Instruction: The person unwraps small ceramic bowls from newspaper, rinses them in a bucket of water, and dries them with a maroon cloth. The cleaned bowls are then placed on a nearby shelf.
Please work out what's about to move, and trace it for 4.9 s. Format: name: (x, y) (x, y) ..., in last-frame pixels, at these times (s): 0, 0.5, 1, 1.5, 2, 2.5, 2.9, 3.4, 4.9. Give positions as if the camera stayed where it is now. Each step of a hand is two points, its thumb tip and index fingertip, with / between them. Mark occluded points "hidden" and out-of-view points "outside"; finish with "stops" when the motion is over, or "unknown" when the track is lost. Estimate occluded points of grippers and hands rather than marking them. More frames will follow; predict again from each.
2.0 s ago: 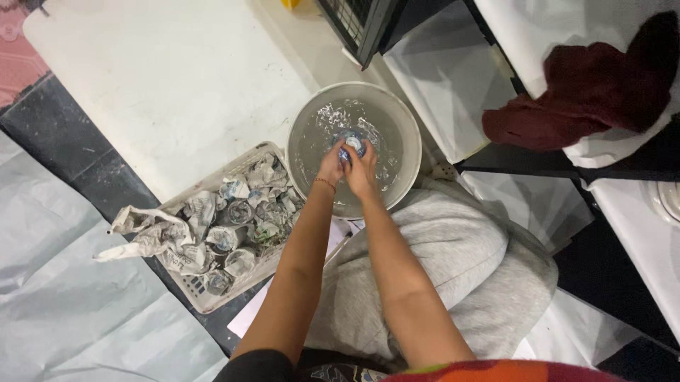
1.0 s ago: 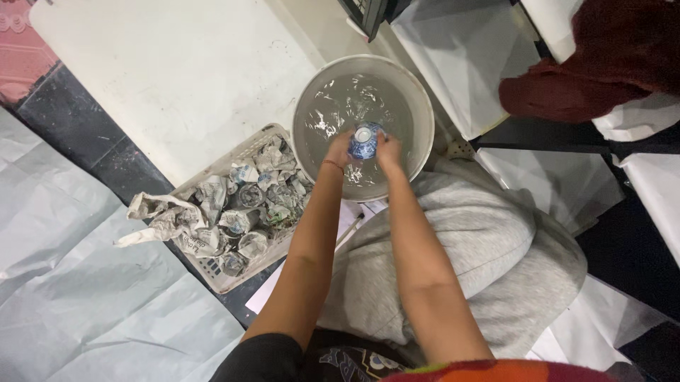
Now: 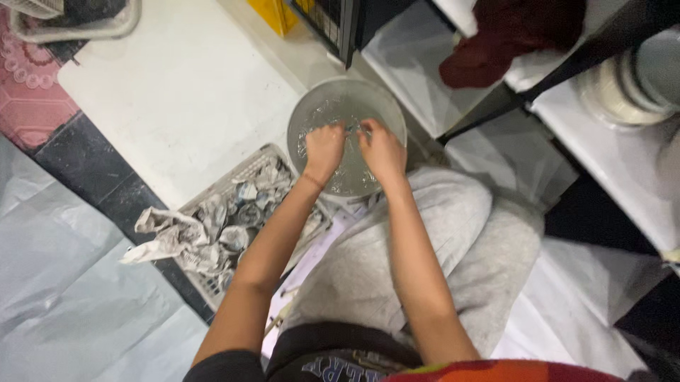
blue-and-white patterned bowl: (352, 131) (351, 131) (338, 161) (348, 195) (360, 238) (348, 239) hidden hidden hidden
maroon cloth: (512, 37) (500, 53) (383, 208) (405, 195) (330, 245) (331, 240) (371, 224) (341, 251) (344, 217)
left hand: (342, 130)/(340, 127) (338, 124)/(335, 127) (308, 163)/(316, 163) (332, 234)/(339, 216) (346, 253)/(344, 229) (317, 255)/(325, 238) (317, 259)/(329, 235) (309, 278)/(331, 259) (273, 251)/(323, 248)
right hand: (363, 136)/(366, 128) (543, 54)/(554, 41) (368, 185)/(369, 188) (270, 280)/(280, 260) (315, 301)/(342, 299) (385, 313)/(393, 303) (423, 283)/(436, 262) (374, 313)/(379, 293) (291, 337)/(291, 303)

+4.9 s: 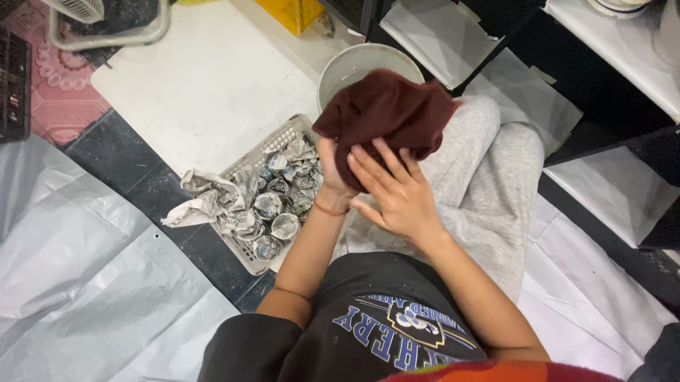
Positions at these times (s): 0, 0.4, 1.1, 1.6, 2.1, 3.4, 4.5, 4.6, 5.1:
blue-and-white patterned bowl: hidden hidden hidden hidden (371, 129) (406, 142) (425, 136) (426, 135) (419, 156)
maroon cloth: (385, 119) (353, 123) (369, 120) (352, 109) (334, 144) (348, 141) (351, 153) (355, 149) (370, 146)
left hand: (336, 116)/(378, 106) (336, 143)/(363, 123) (321, 156)/(353, 120) (325, 130)/(356, 107) (333, 123)/(358, 93) (370, 135)/(362, 115) (368, 136)/(369, 119) (372, 138)/(371, 107) (408, 148)/(419, 119)
right hand: (355, 197)/(356, 156) (334, 213)/(333, 159) (325, 202)/(329, 144) (340, 169)/(343, 141) (331, 198)/(341, 149) (429, 138)/(430, 145) (448, 142)/(443, 148) (454, 140)/(450, 145) (433, 136)/(438, 129)

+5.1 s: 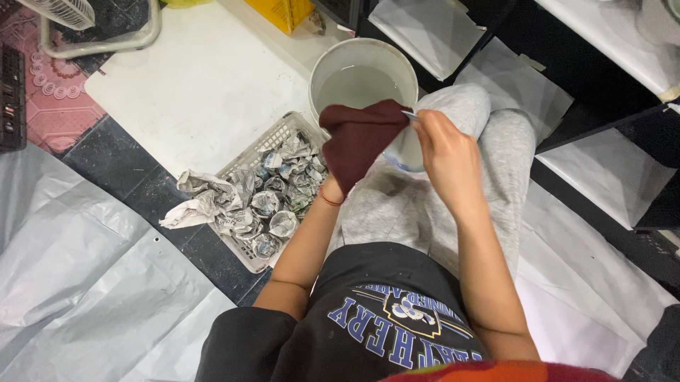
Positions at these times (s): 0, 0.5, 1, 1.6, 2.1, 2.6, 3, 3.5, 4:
blue-and-white patterned bowl: (407, 143) (399, 124) (381, 114) (404, 149) (401, 139) (411, 147) (417, 139) (419, 129) (418, 148)
maroon cloth: (358, 138) (351, 139) (349, 144) (360, 138) (358, 137) (367, 146) (372, 149) (377, 168) (381, 167)
left hand: (396, 137)/(404, 107) (381, 135)/(378, 108) (376, 128)/(367, 106) (389, 136)/(397, 125) (386, 143)/(391, 119) (400, 148)/(410, 120) (406, 145)/(403, 117) (424, 159)/(411, 109) (428, 163)/(425, 124)
right hand: (418, 123)/(423, 116) (425, 120)/(428, 121) (421, 125)/(424, 112) (425, 135)/(414, 114) (415, 134)/(419, 124) (423, 123)/(435, 133) (440, 119)/(448, 133) (453, 120)/(444, 118) (431, 126)/(432, 128)

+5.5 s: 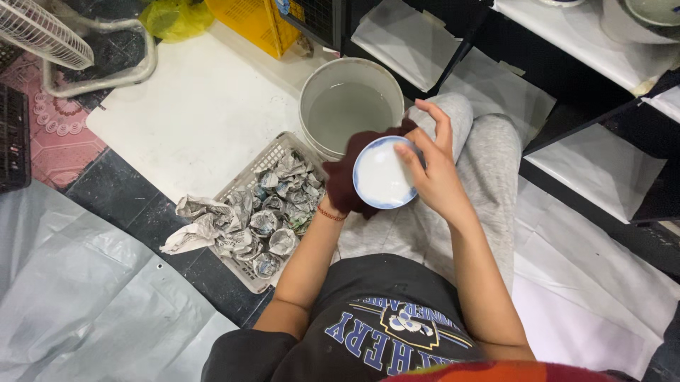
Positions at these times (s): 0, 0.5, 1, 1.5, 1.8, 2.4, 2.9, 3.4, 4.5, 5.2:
blue-and-white patterned bowl: (387, 172) (402, 154) (430, 134) (461, 105) (453, 116) (391, 139) (406, 123) (426, 123) hidden hidden
maroon cloth: (348, 175) (372, 181) (398, 198) (419, 184) (479, 173) (446, 164) (387, 151) (462, 171) (514, 30) (491, 54)
left hand: (390, 173)/(393, 143) (419, 172)/(420, 156) (447, 181)/(446, 184) (423, 183)/(430, 164) (362, 141)/(390, 116) (354, 127)/(390, 121) (362, 139)/(387, 121) (399, 110)/(412, 105) outside outside
right hand: (400, 147)/(403, 149) (417, 133)/(403, 133) (461, 112)/(456, 129) (501, 74)/(497, 93) (488, 83)/(482, 105) (522, 91)/(507, 114) (373, 163)/(377, 147) (482, 135)/(471, 136) outside (527, 0)/outside

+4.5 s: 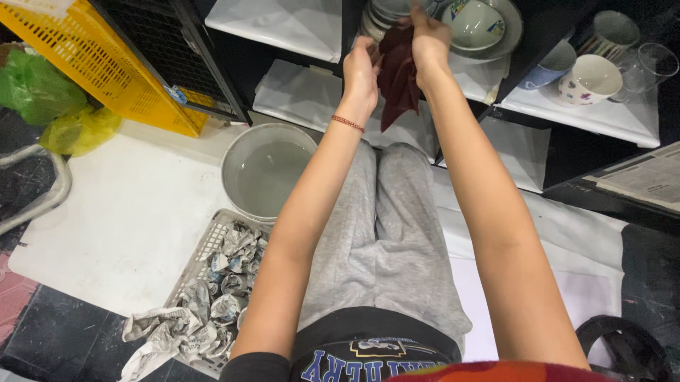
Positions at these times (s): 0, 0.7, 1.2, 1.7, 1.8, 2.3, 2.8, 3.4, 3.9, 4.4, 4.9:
maroon cloth: (397, 74) (384, 101) (395, 92) (379, 116) (365, 138) (294, 113) (294, 40) hidden hidden hidden hidden
crumpled newspaper wrapper with green print: (264, 281) (264, 281) (264, 281) (264, 281) (264, 281) (264, 281) (264, 281) (264, 281) (264, 281) (274, 295) (253, 294)
shallow grey dish: (393, 6) (397, 9) (403, 15) (401, 8) (400, 6) outside outside hidden hidden hidden hidden
left hand: (367, 38)/(379, 39) (370, 29)/(383, 29) (383, 25)/(395, 27) (382, 97)/(383, 90) (372, 124)/(373, 112) (292, 89)/(268, 62) (281, 46)/(284, 30) (205, 173)/(207, 156) (266, 280)/(257, 278) (283, 302)/(264, 302) (263, 298)/(264, 307)
right hand: (416, 8)/(403, 23) (396, 52)/(400, 41) (404, 44)/(396, 41) (380, 70)/(379, 65) (358, 93)/(359, 87) (296, 108)/(304, 77) (295, 81)/(292, 41) (226, 150)/(222, 147) (233, 250)/(231, 252) (253, 270)/(252, 267) (260, 269)/(259, 268)

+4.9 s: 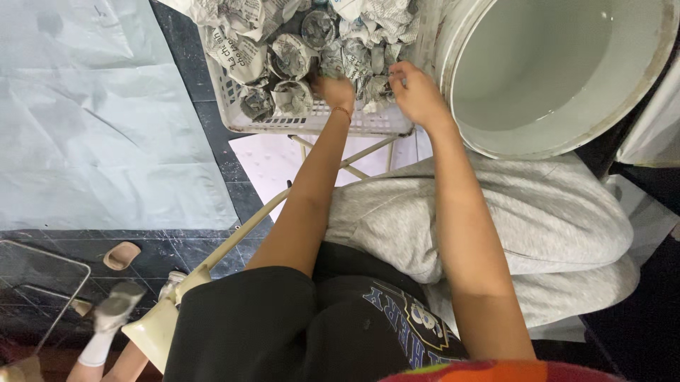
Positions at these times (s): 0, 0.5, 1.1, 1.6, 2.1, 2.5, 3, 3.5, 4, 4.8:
small plain white bowl: hidden hidden hidden (384, 62) (367, 67) (370, 89) (373, 83) (376, 77) (368, 87) (509, 36)
crumpled newspaper wrapper with green print: (351, 70) (363, 75) (363, 75) (380, 60) (372, 56) (377, 67) (369, 68) (383, 100) (370, 124) (400, 65)
left hand: (345, 68)/(332, 71) (342, 81)/(324, 58) (338, 84)/(336, 66) (364, 92)/(370, 65) (342, 92)/(353, 57) (347, 102)/(356, 82) (347, 99)/(350, 98) (362, 99)/(368, 95) (360, 99)/(354, 86) (400, 79)/(401, 83)
right hand: (395, 80)/(394, 69) (388, 89)/(389, 78) (387, 87)/(381, 71) (392, 64)/(389, 46) (378, 68)/(387, 56) (382, 83)/(385, 80) (384, 98)/(387, 85) (394, 77)/(405, 73) (390, 73)/(397, 69) (546, 38)/(533, 37)

